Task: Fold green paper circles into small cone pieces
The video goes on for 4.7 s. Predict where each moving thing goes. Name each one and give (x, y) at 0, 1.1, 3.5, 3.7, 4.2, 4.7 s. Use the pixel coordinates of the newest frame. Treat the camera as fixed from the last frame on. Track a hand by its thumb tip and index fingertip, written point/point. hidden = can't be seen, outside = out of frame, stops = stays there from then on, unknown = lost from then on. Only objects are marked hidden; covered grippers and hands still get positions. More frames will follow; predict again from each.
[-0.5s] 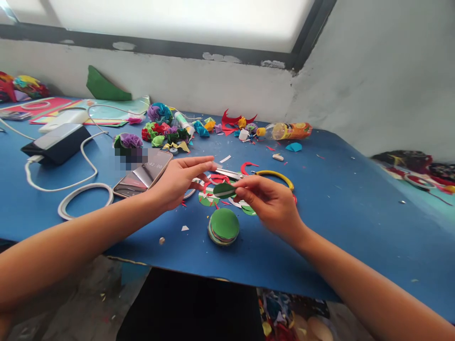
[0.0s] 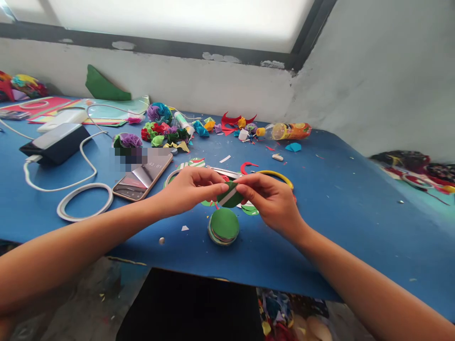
green paper circle: (229, 195) (226, 199) (223, 182) (219, 194) (228, 197) (226, 192)
right hand: (237, 188)/(233, 184) (232, 200)/(223, 196) (231, 188)/(226, 189) (229, 196)/(225, 199) (236, 196)/(238, 205) (239, 186)/(241, 184)

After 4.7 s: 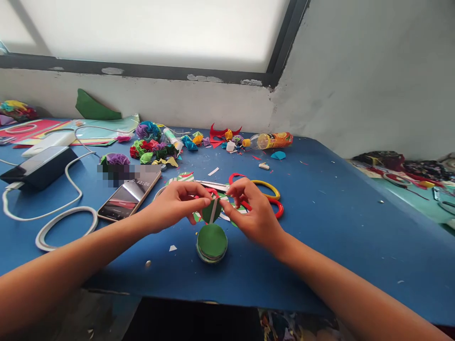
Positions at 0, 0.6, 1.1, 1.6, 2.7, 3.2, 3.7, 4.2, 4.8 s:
green paper circle: (212, 209) (210, 213) (212, 216) (211, 217) (213, 219) (213, 216) (213, 217) stops
left hand: (214, 201)/(212, 205) (213, 207)/(217, 207) (214, 208)/(217, 209) (213, 212)/(216, 212) (214, 214)/(218, 214) (215, 209)/(218, 210) (217, 210)/(219, 210) (218, 212)/(219, 212) (219, 214)/(216, 216)
right hand: (224, 202)/(227, 199) (218, 209)/(209, 205) (220, 210)/(211, 207) (219, 210)/(213, 211) (220, 211)/(217, 213) (221, 207)/(218, 209) (221, 209)/(218, 207) (221, 208)/(217, 209) (222, 209)/(222, 213)

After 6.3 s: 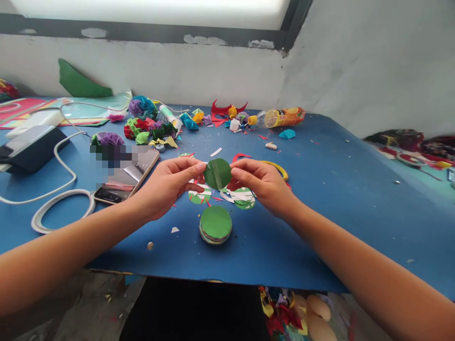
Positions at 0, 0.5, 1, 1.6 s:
green paper circle: (218, 173) (213, 188) (219, 218) (219, 222)
left hand: (208, 163)/(209, 171) (211, 184)/(211, 188) (206, 223)/(211, 227) (207, 232)/(210, 235)
right hand: (231, 172)/(227, 172) (228, 186)/(225, 184) (228, 212)/(225, 218) (227, 213)/(225, 220)

